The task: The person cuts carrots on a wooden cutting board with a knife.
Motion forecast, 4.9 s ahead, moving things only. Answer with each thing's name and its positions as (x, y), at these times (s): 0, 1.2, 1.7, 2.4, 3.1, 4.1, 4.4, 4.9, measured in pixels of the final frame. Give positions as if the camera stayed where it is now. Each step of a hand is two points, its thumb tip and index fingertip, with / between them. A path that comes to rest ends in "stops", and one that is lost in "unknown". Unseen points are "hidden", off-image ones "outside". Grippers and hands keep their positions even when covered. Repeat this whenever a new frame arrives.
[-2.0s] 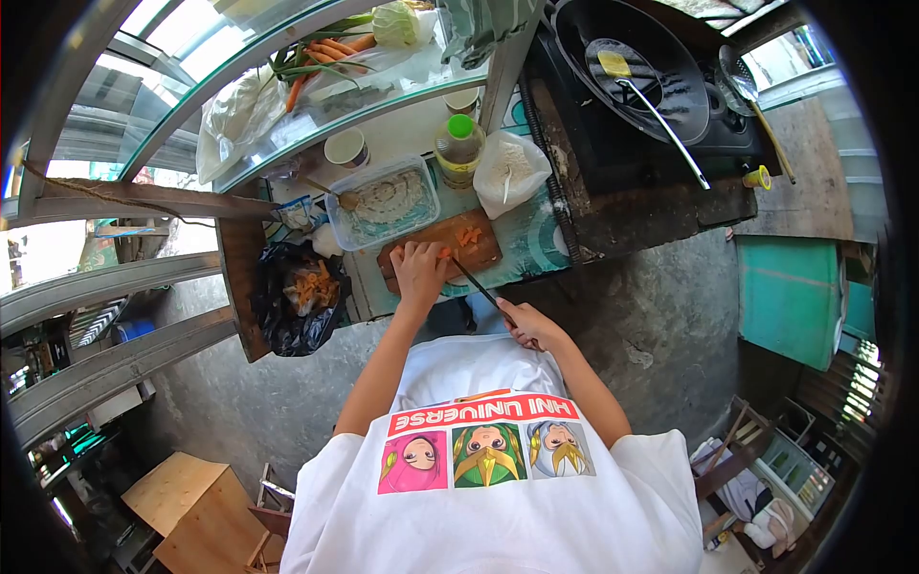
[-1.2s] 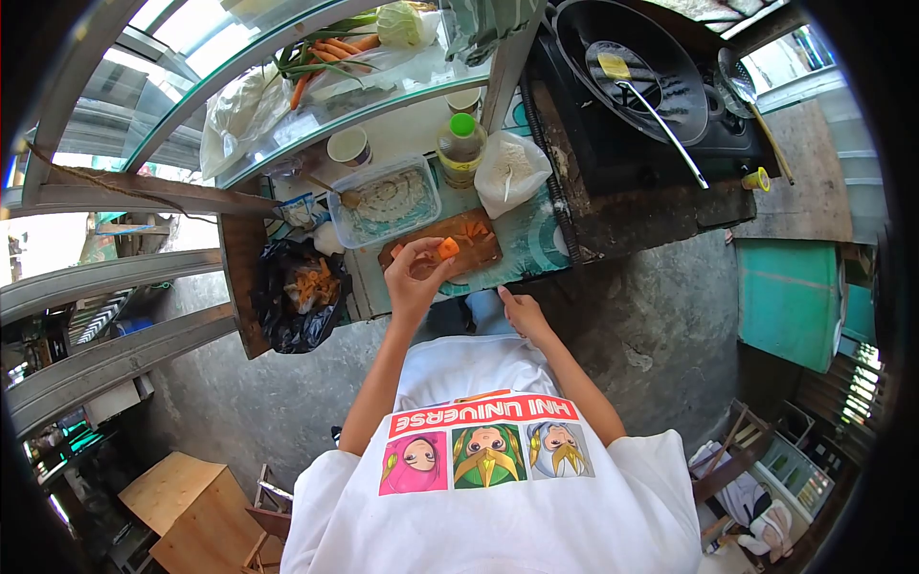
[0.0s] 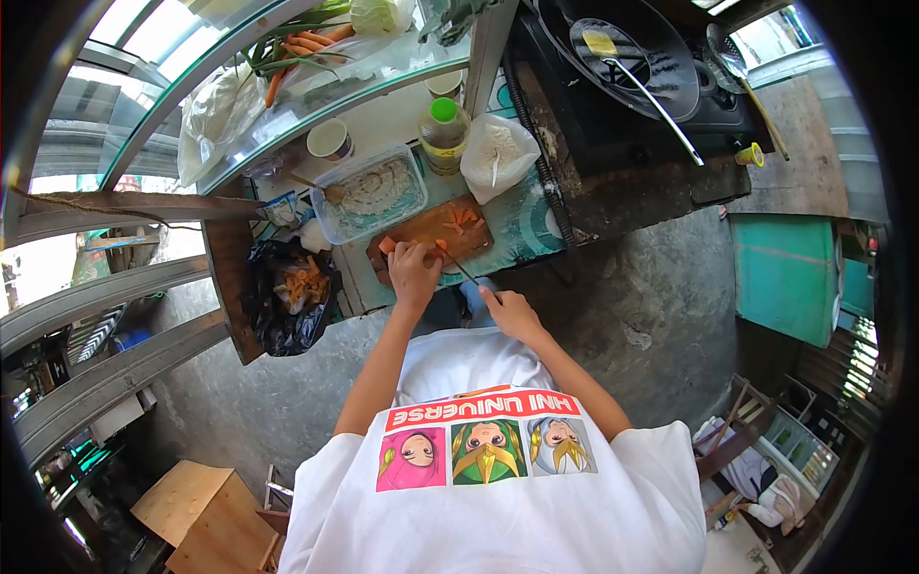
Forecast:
kitchen knife: (467, 274) (459, 268) (459, 261) (459, 262) (453, 259) (461, 265) stops
right hand: (482, 287)/(494, 312) (464, 272)/(473, 294) (475, 274)/(479, 294) (475, 276)/(478, 295) (462, 264)/(464, 286) (473, 271)/(476, 295) stops

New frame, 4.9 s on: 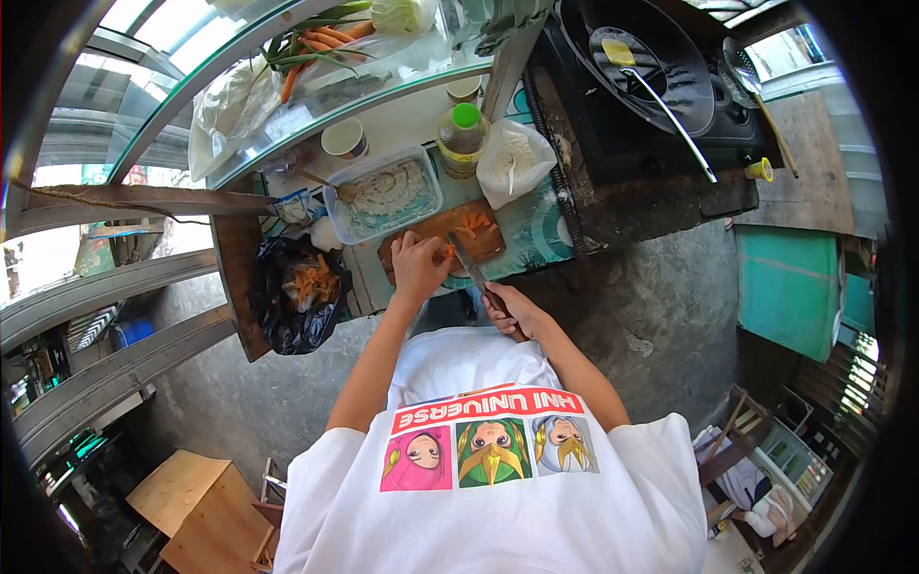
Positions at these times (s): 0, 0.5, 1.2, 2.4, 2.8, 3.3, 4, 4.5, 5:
kitchen knife: (474, 271) (484, 264) (437, 273) (495, 257) (499, 259) (484, 256) (490, 256) (493, 262) (485, 273)
small round carrot chunk: (449, 251) (452, 251) (454, 247) (454, 247) (454, 247) (455, 248) (432, 233) stops
thick carrot chunk: hidden hidden hidden (425, 252) (425, 252) (425, 252) (425, 253) (447, 257) (455, 253)
left hand: (447, 260)/(441, 252) (450, 260)/(444, 251) (394, 264)/(405, 259) (282, 301)/(279, 303) (287, 292)/(279, 290) (460, 252)/(453, 238) (434, 255)/(418, 239) (454, 265)/(442, 254) (459, 263)/(447, 250)
right hand: (488, 282)/(489, 304) (499, 276)/(498, 301) (457, 281)/(467, 308) (513, 276)/(518, 294) (517, 281)/(524, 292) (500, 270)/(506, 280) (505, 272)/(510, 283) (505, 277)/(511, 285) (501, 288)/(508, 302)

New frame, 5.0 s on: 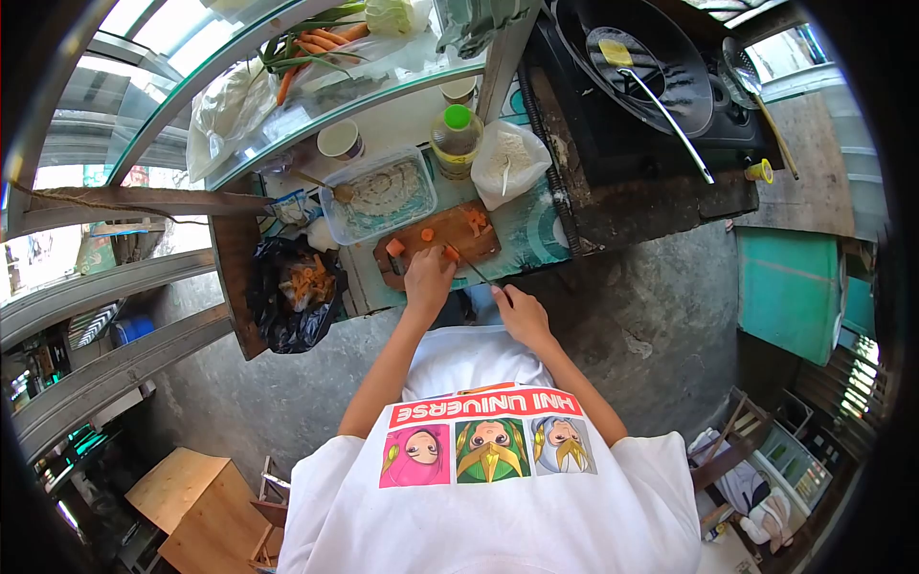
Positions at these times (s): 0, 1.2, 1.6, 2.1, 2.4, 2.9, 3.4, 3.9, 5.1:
left hand: (453, 264)/(442, 251) (454, 239)/(460, 245) (448, 230)/(438, 248) (455, 254)/(448, 236) (457, 253)/(450, 239) (456, 253)/(451, 239) (458, 252)/(452, 239) (461, 255)/(452, 238) (456, 249)/(452, 241)

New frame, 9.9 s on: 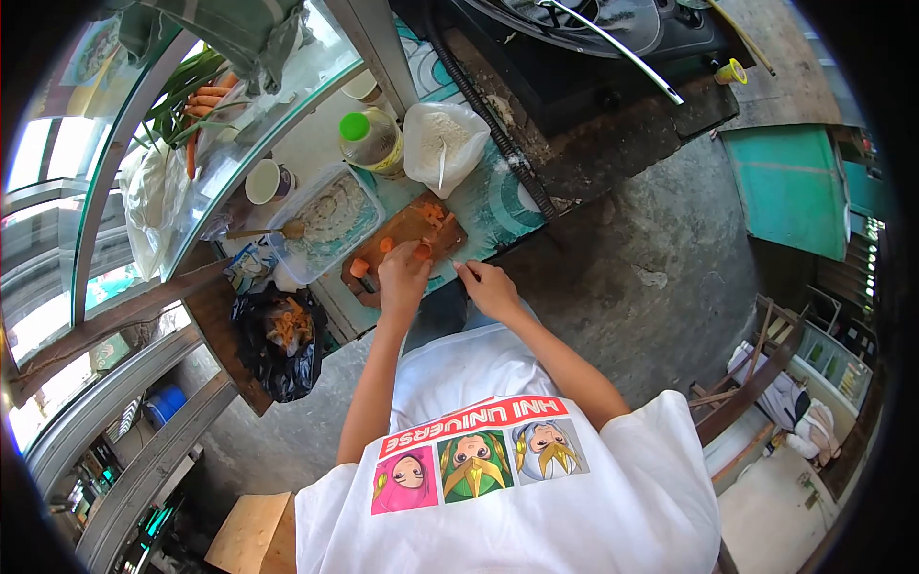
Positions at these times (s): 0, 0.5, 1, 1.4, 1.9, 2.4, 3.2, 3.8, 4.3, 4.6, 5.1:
left hand: (427, 259)/(417, 243) (420, 258)/(413, 248) (420, 258)/(416, 249) (420, 255)/(415, 247) (423, 255)/(417, 246) (419, 259)/(415, 239) (424, 250)/(419, 245) (426, 226)/(419, 229) (424, 258)/(413, 249) stops

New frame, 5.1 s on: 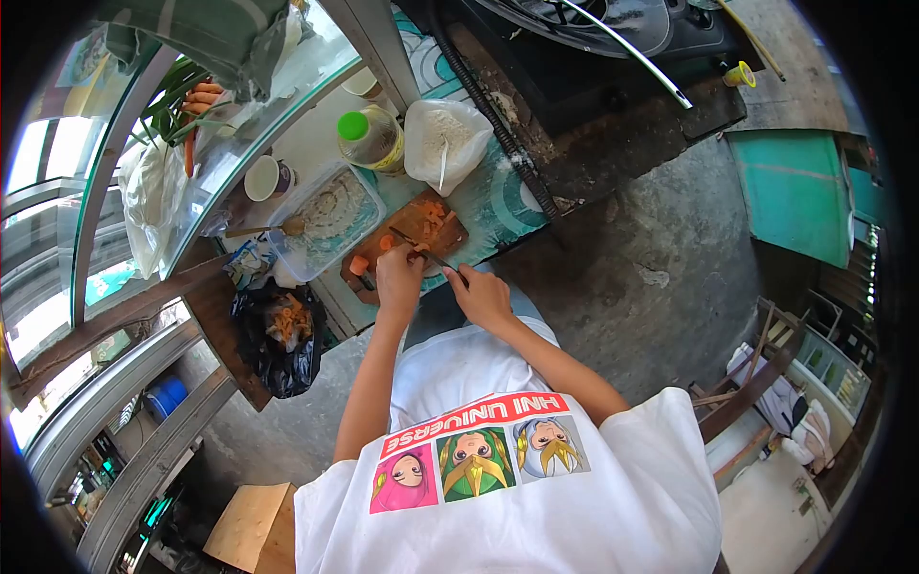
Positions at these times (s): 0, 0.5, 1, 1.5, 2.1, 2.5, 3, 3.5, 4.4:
kitchen knife: (432, 257) (431, 257) (439, 256) (446, 259) (435, 262) (430, 258) (436, 258) (449, 240) (448, 259)
right hand: (448, 270)/(462, 284) (447, 267)/(460, 286) (450, 261)/(461, 283) (457, 266)/(471, 286) (450, 275)/(464, 290) (445, 271)/(459, 284) (447, 265)/(462, 283) (465, 259)/(475, 286) (459, 266)/(467, 286)

